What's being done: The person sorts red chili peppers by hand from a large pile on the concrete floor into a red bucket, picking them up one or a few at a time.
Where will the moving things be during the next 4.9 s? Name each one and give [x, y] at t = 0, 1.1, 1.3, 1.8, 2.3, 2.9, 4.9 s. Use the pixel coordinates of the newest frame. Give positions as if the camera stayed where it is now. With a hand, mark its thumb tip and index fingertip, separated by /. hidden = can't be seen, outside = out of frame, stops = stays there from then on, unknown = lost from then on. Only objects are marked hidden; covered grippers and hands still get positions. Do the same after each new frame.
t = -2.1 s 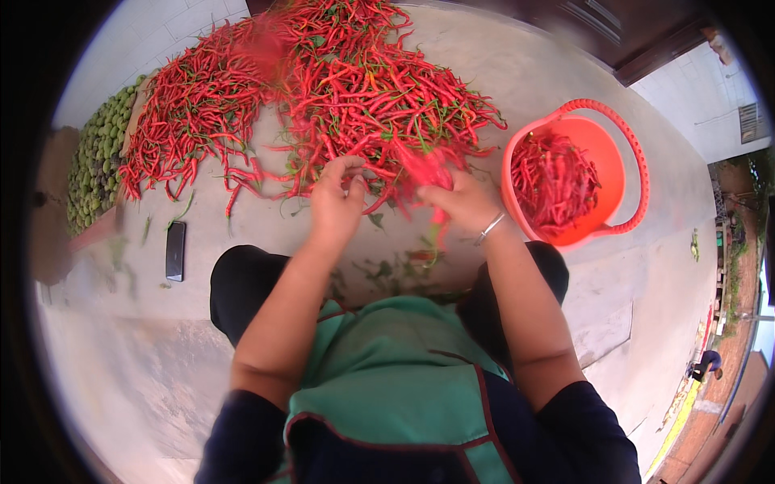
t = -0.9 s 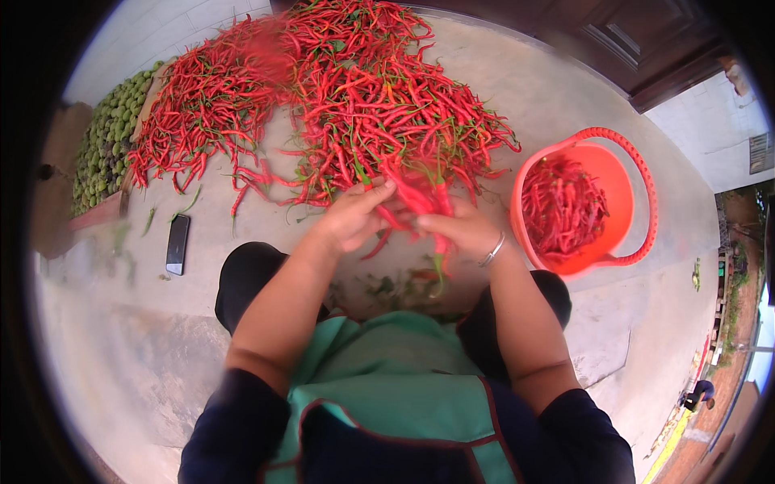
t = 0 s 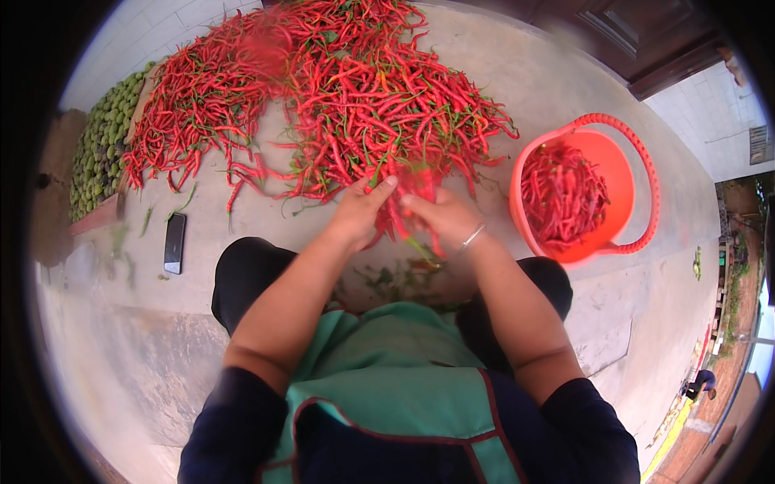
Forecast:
bunch of red chili peppers: [407, 203] [420, 204] [419, 202] [414, 197] [400, 199] [389, 219] [397, 218]
left hand: [395, 173]/[399, 170] [388, 203]/[405, 181] [388, 201]/[407, 180] [396, 203]/[403, 181] [400, 197]/[406, 187] [391, 175]/[404, 186] [399, 199]/[412, 194]
right hand: [406, 198]/[407, 206] [413, 191]/[405, 200] [419, 191]/[408, 197] [423, 188]/[412, 199] [421, 188]/[417, 191] [405, 207]/[400, 190] [420, 186]/[419, 185]

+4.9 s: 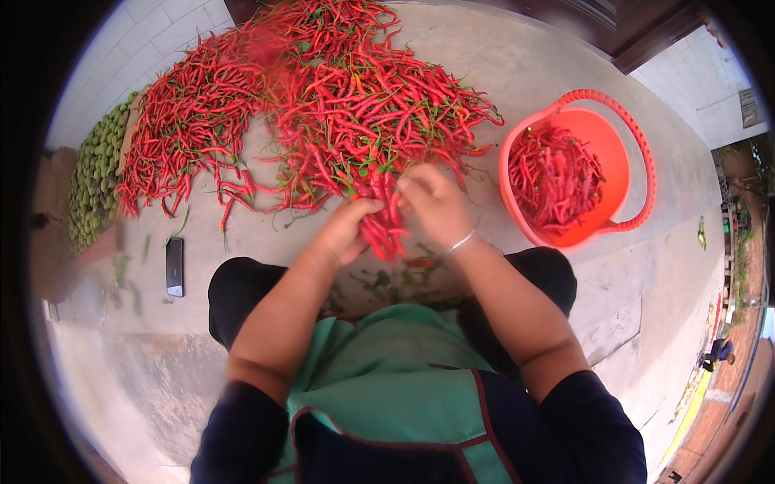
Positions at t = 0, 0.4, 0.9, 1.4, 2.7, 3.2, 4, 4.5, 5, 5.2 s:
bunch of red chili peppers: [381, 220] [380, 223] [374, 235] [380, 234] [395, 221] [387, 221] [390, 239] [388, 231] [386, 225] [386, 221]
left hand: [380, 201]/[394, 194] [388, 210]/[396, 203] [387, 217]/[399, 215] [389, 211]/[401, 211] [395, 234]/[403, 213] [373, 231]/[373, 211] [389, 246]/[391, 231] [383, 240]/[384, 217] [381, 236]/[378, 217] [381, 235]/[376, 219]
right hand: [400, 186]/[400, 184] [402, 190]/[404, 189] [402, 190]/[394, 188] [407, 180]/[403, 180] [417, 200]/[410, 188] [403, 224]/[408, 214] [409, 238]/[406, 232] [394, 241]/[401, 228] [392, 237]/[402, 226] [393, 232]/[403, 223]

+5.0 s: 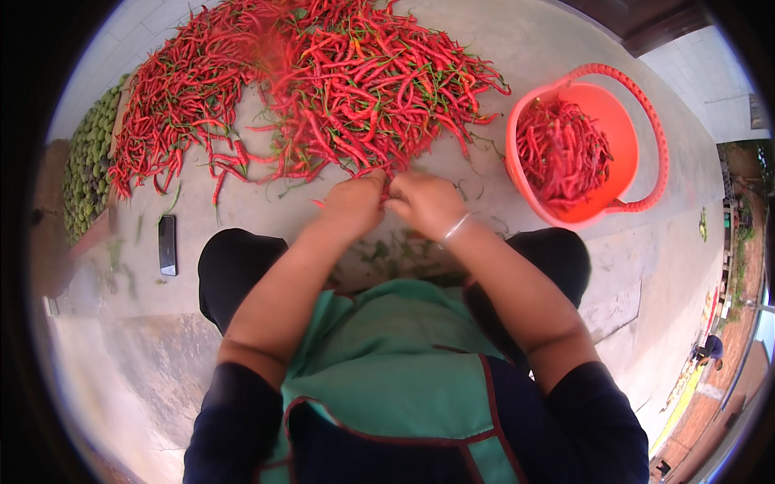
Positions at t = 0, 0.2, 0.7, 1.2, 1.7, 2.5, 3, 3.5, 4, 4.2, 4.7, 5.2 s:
bunch of red chili peppers: [385, 194] [385, 190] [382, 190] [381, 182] [473, 159] hidden hidden hidden hidden hidden hidden hidden
bunch of red chili peppers: hidden hidden hidden hidden hidden hidden hidden [441, 162] [410, 162] [394, 194] [373, 207] [388, 219]
left hand: [379, 206]/[376, 185] [380, 204]/[374, 188] [400, 204]/[396, 185] [377, 197]/[374, 172] [492, 150]/[489, 149] [354, 167]/[360, 164] [373, 209]/[362, 192] [377, 216]/[369, 209] [359, 192]/[364, 195] [388, 178]/[398, 175] [385, 189]/[395, 182] [404, 216]/[409, 210]
right hand: [390, 206]/[402, 195] [392, 201]/[403, 191] [394, 189]/[402, 182] [399, 197]/[402, 191] [445, 239]/[446, 233] [415, 168]/[411, 149] [444, 167]/[453, 152] [433, 170]/[439, 171] [403, 163]/[403, 179] [399, 205]/[403, 214] [408, 200]/[411, 197] [422, 192]/[414, 181]

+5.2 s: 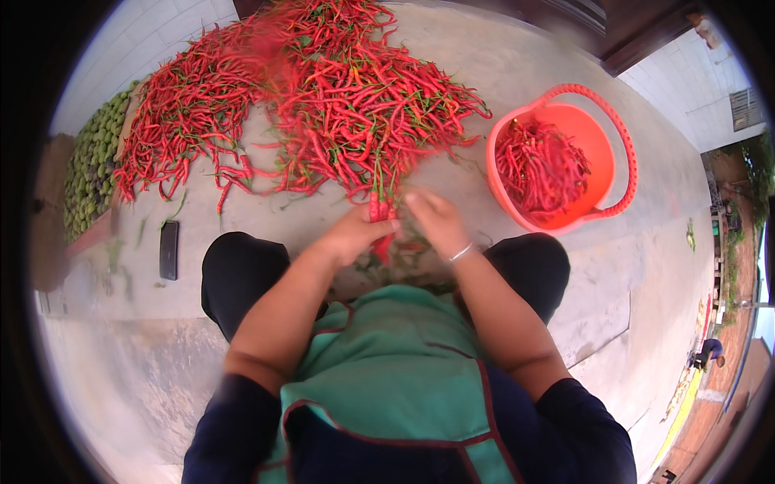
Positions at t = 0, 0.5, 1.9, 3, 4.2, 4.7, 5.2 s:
bunch of red chili peppers: [381, 225] [382, 241] [446, 198] hidden hidden hidden hidden
bunch of red chili peppers: hidden hidden hidden [378, 159] [341, 221] [374, 213] [324, 215]
left hand: [396, 221]/[400, 217] [402, 232]/[403, 234] [458, 170]/[460, 177] [379, 160]/[382, 153] [349, 214]/[347, 217] [388, 213]/[386, 212] [332, 205]/[330, 207]
right hand: [411, 199]/[404, 190] [401, 203]/[400, 200] [429, 244]/[427, 242] [392, 149]/[390, 147] [366, 202]/[364, 198] [382, 208]/[382, 207] [340, 187]/[335, 177]

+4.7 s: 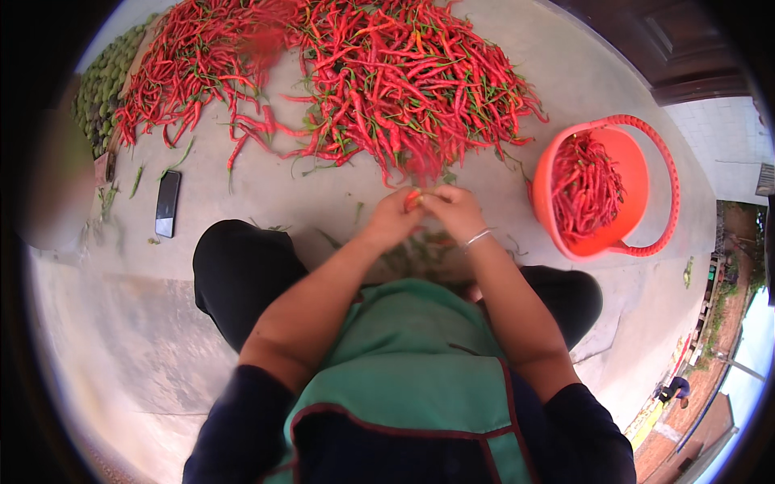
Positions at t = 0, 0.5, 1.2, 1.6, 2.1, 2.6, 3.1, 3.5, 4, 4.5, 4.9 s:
bunch of red chili peppers: [412, 201] [353, 191] [381, 174] [403, 193] [413, 215] [405, 215] [392, 204] [595, 176] hidden hidden hidden
thin dark red chili pepper: hidden hidden [427, 236] [422, 244] [423, 251] [425, 239] [453, 244] [470, 240] [484, 236] stops
red chili pepper: hidden hidden hidden hidden hidden hidden hidden hidden [405, 217] [417, 238] [420, 228]
left hand: [430, 207]/[426, 203] [366, 182]/[363, 184] [384, 147]/[383, 157] [414, 170]/[410, 175] [435, 211]/[431, 211] [420, 188]/[423, 190] [400, 176]/[407, 179] [606, 136]/[587, 139] [384, 212]/[386, 211] [422, 230]/[427, 225] [415, 240]/[418, 232]
right hand: [424, 198]/[422, 196] [377, 162]/[372, 149] [428, 162]/[431, 151] [431, 186]/[438, 174] [442, 194]/[438, 190] [427, 221]/[432, 226] [454, 220]/[455, 212] [447, 244]/[443, 242] [418, 225]/[423, 218] [421, 223]/[419, 220] [433, 215]/[437, 214]

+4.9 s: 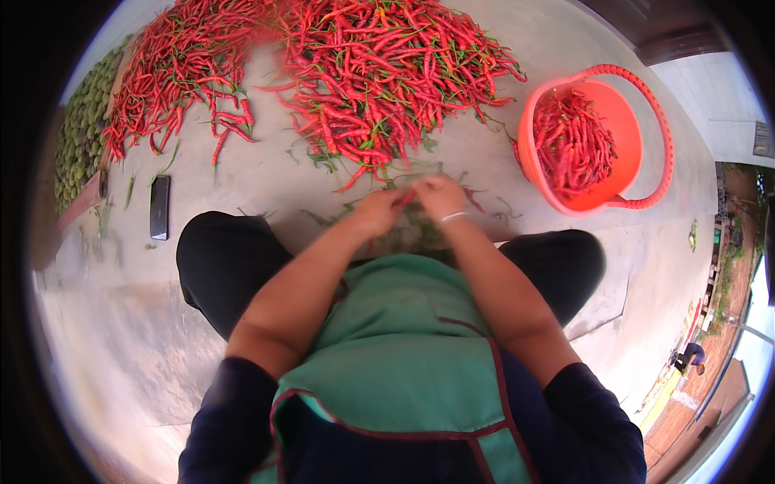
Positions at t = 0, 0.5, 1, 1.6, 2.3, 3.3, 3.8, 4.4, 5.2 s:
bunch of red chili peppers: hidden [345, 153] [362, 126] [388, 201] [366, 195] [328, 189] [364, 183] [333, 169] [386, 193]
left hand: [401, 210]/[404, 202] [344, 164]/[346, 149] [368, 118]/[363, 118] [403, 188]/[407, 189] [384, 177]/[382, 184] [326, 166]/[329, 167] [378, 168]/[383, 163] [352, 159]/[352, 146] [406, 181]/[408, 173]
right hand: [417, 183]/[422, 182] [398, 148]/[395, 151] [477, 113]/[473, 115] [406, 171]/[401, 175] [441, 171]/[447, 170] [334, 152]/[340, 148] [388, 156]/[380, 160] [426, 169]/[425, 160] [417, 162]/[418, 167]

